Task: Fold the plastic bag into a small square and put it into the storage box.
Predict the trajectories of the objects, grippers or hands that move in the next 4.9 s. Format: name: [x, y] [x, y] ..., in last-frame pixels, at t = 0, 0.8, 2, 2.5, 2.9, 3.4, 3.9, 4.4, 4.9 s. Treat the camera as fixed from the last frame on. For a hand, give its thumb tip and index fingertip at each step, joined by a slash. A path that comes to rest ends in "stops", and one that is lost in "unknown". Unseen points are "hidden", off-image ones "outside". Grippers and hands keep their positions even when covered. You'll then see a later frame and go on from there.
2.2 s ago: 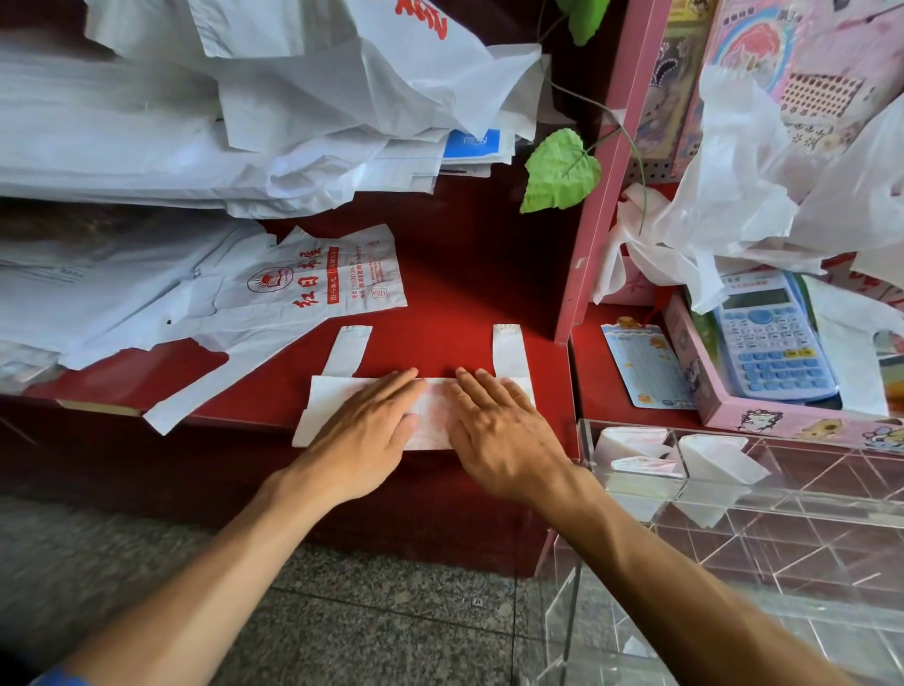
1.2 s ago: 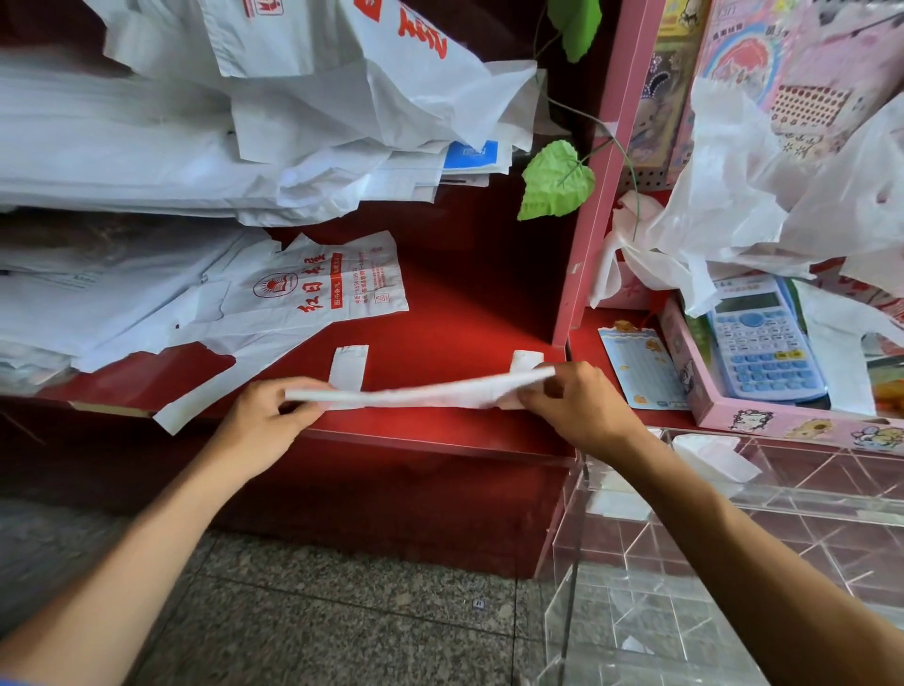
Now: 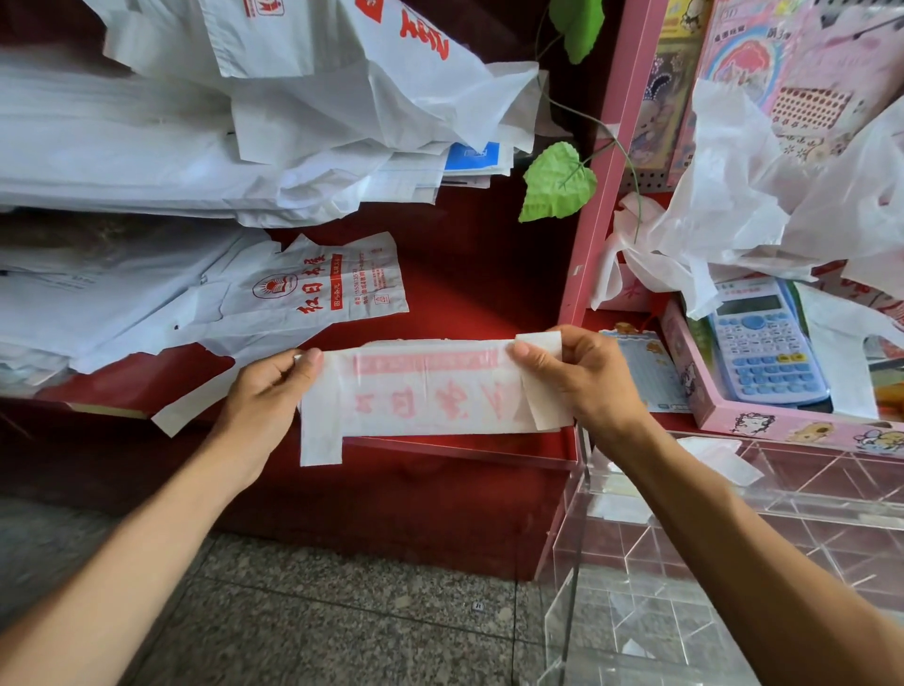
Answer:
white plastic bag with red print: [431, 388] [402, 369] [430, 362] [424, 363] [427, 374] [438, 375] [428, 385] [430, 384] [419, 379]
left hand: [319, 354]/[337, 361] [346, 392]/[346, 372] [409, 451]/[419, 420] [409, 449]/[427, 400] [408, 445]/[425, 424] [397, 425]/[405, 410] [405, 416]/[406, 431] [409, 400]/[388, 438] [391, 404]/[372, 437]
right hand: [512, 351]/[521, 362] [519, 386]/[502, 356] [454, 457]/[441, 397] [453, 455]/[460, 390] [461, 462]/[463, 414] [466, 411]/[498, 432] [479, 397]/[495, 420] [468, 405]/[489, 429] [502, 379]/[488, 372]

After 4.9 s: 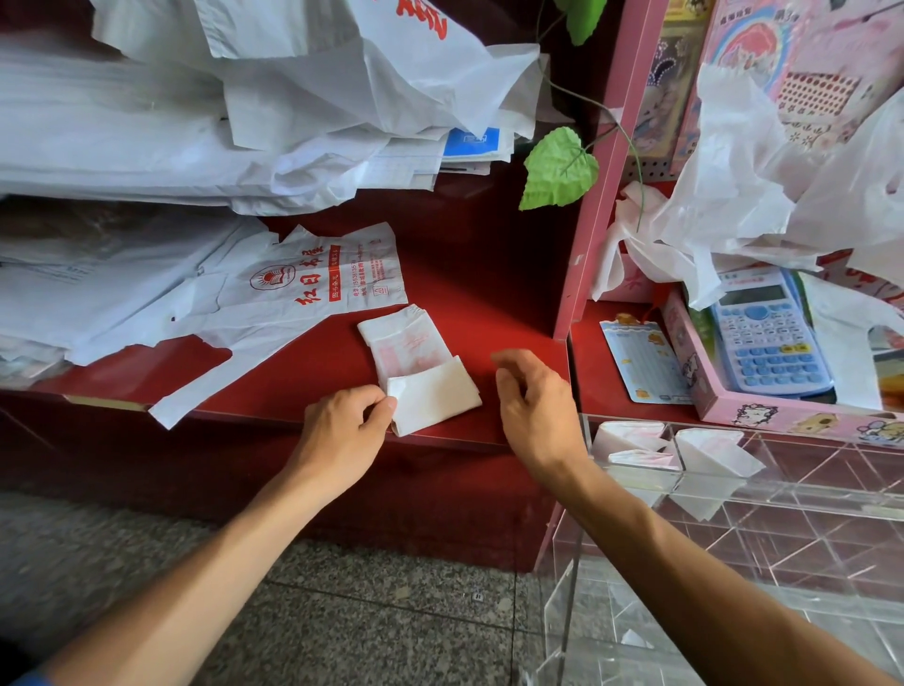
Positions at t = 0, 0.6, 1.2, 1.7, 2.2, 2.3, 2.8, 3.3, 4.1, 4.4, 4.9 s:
white plastic bag with red print: [418, 371] [414, 370] [430, 379] [433, 385] [424, 394] [425, 396] [434, 415] [431, 390] [453, 428] [551, 402] [727, 430]
left hand: [389, 396]/[371, 429] [384, 417]/[407, 398] [395, 421]/[408, 397] [403, 404]/[391, 380] [409, 427]/[417, 375] [418, 431]/[419, 378] [429, 467]/[427, 399] [408, 397]/[409, 391] [457, 435]/[470, 405] [564, 415]/[572, 416] [646, 443]/[655, 379]
right hand: [502, 370]/[488, 363] [447, 448]/[446, 396] [467, 411]/[473, 412] [473, 395]/[486, 383] [445, 443]/[448, 399] [451, 451]/[450, 399] [471, 455]/[472, 424] [465, 387]/[477, 372] [486, 435]/[480, 430] [588, 401]/[585, 405] [803, 438]/[792, 439]

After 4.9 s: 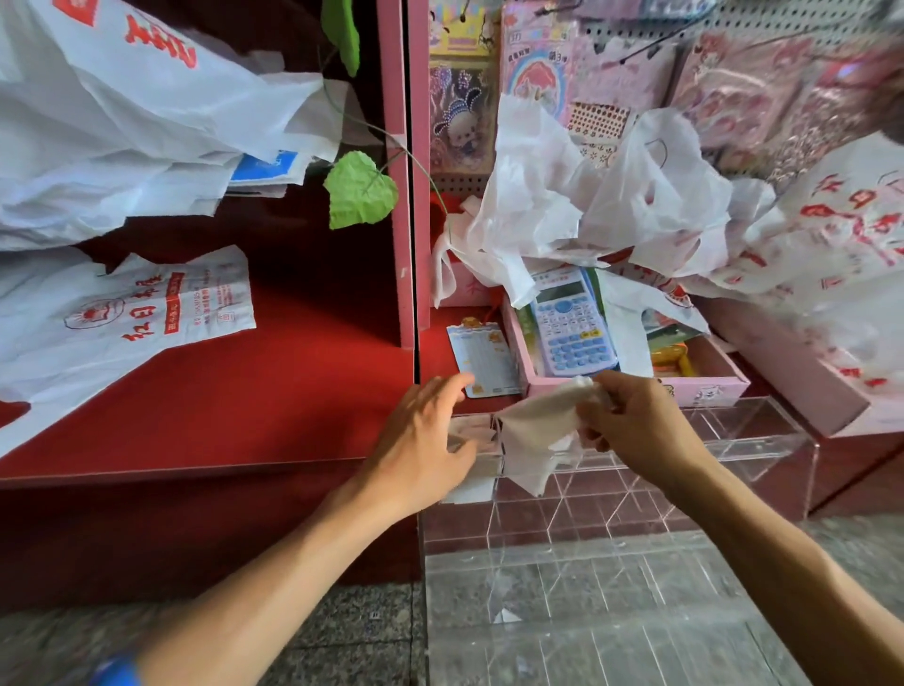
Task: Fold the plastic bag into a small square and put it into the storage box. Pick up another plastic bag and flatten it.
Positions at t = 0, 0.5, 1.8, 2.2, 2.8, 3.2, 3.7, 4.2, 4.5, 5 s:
white plastic bag with red print: [548, 412] [559, 390] [551, 443] stops
white plastic bag with red print: [138, 308] [138, 308] [138, 308] [138, 308] [138, 308] [156, 325] [238, 354] [271, 361] [264, 371] [258, 397]
white plastic bag with red print: [59, 389] [59, 389] [59, 389] [59, 389] [59, 389] [70, 392] [140, 428] [99, 393] [71, 363] [87, 336]
left hand: [469, 435]/[473, 375] [516, 467]/[520, 429] [287, 396]/[294, 382] [107, 424]/[50, 385] [94, 422]/[63, 403] [112, 407]/[81, 451] [147, 434]/[150, 434] [151, 414]/[151, 415] [144, 410]/[137, 386] [133, 407]/[95, 388]
right hand: [590, 410]/[580, 412] [598, 386]/[589, 388] [404, 434]/[404, 444] [295, 446]/[306, 440] [280, 443]/[295, 426] [275, 435]/[287, 423] [253, 429]/[277, 393] [256, 451]/[286, 428] [233, 487]/[256, 446] [249, 468]/[264, 440]

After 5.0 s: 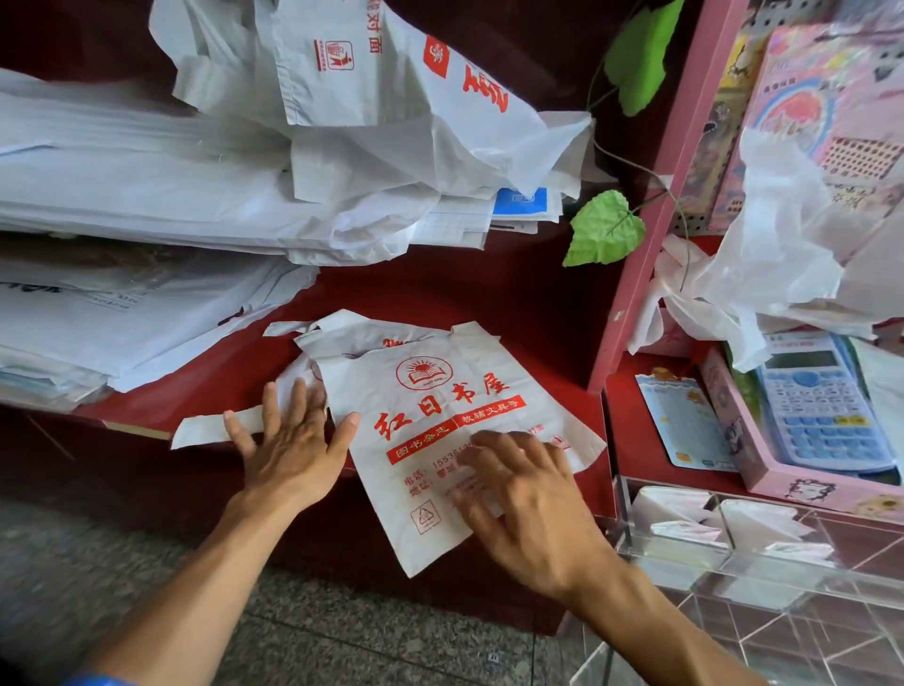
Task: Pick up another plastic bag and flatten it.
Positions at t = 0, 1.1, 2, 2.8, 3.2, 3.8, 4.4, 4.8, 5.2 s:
white plastic bag with red print: [441, 414] [409, 431] [412, 419] [422, 413] [459, 396] [452, 391] [463, 392] [461, 399] [463, 401]
white plastic bag with red print: [346, 344] [341, 367] stops
left hand: [350, 407]/[317, 382] [454, 468]/[443, 466] [426, 446]/[415, 458] [460, 438]/[455, 393] [426, 505]/[441, 416] [361, 428]/[375, 423] [367, 413]/[357, 436] [368, 415]/[355, 436] [370, 420]/[353, 444]
right hand: [463, 496]/[464, 467] [530, 418]/[544, 400] [511, 406]/[512, 345] [483, 498]/[479, 466] [508, 493]/[504, 465] [543, 449]/[552, 444] [560, 408]/[574, 437] [554, 419]/[575, 442] [551, 430]/[590, 464]

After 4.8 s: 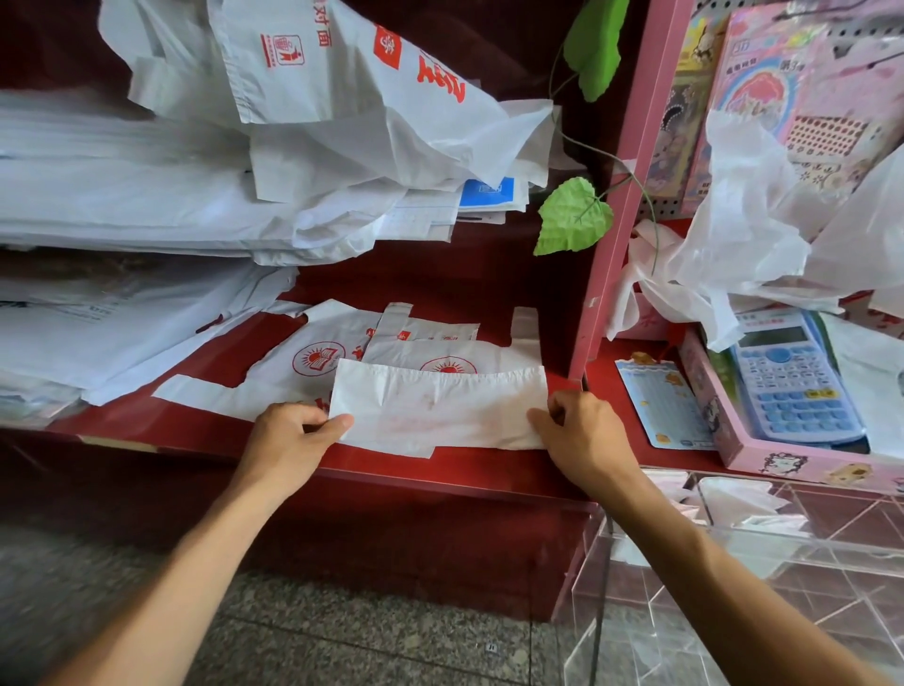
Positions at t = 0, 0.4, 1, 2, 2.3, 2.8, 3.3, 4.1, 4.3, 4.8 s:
white plastic bag with red print: [444, 393] [446, 395] [453, 394] [453, 396] [452, 390] [453, 400] [453, 425] [454, 402] [458, 403] [450, 408]
white plastic bag with red print: [314, 365] [314, 365] [314, 365] [314, 365] [314, 365] [314, 365] [324, 386] [315, 380] [300, 369] [310, 368]
left hand: [349, 414]/[336, 436] [351, 419]/[334, 444] [362, 420]/[332, 453] [405, 401]/[402, 379] [453, 420]/[455, 375] [418, 424]/[393, 381] [374, 493]/[380, 414] [358, 447]/[362, 380] [351, 429]/[337, 371] [370, 436]/[386, 418]
right hand: [534, 408]/[555, 430] [532, 419]/[570, 451] [544, 412]/[569, 431] [502, 402]/[512, 399] [463, 427]/[452, 386] [482, 437]/[514, 387] [497, 510]/[520, 414] [551, 439]/[523, 414] [550, 434]/[521, 420] [542, 435]/[517, 422]

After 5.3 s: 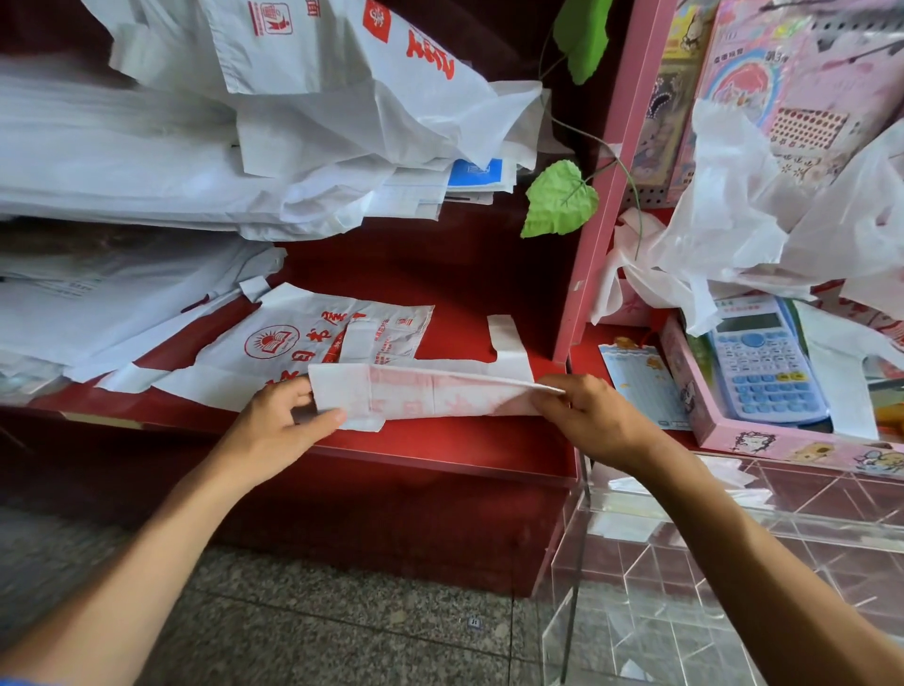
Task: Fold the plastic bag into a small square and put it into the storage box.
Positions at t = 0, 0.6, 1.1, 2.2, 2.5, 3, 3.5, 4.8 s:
white plastic bag with red print: [435, 389] [430, 388] [429, 393] [427, 394] [425, 409] [427, 426] [435, 383] [423, 377]
left hand: [340, 413]/[346, 395] [331, 402]/[327, 368] [335, 410]/[343, 399] [407, 402]/[364, 354] [397, 440]/[364, 360] [344, 468]/[366, 390] [334, 413]/[338, 378] [323, 337]/[334, 337]
right hand: [531, 400]/[540, 419] [524, 391]/[533, 364] [527, 403]/[522, 382] [449, 413]/[496, 362] [449, 464]/[495, 378] [529, 436]/[504, 426] [537, 395]/[536, 393] [529, 358]/[524, 344]

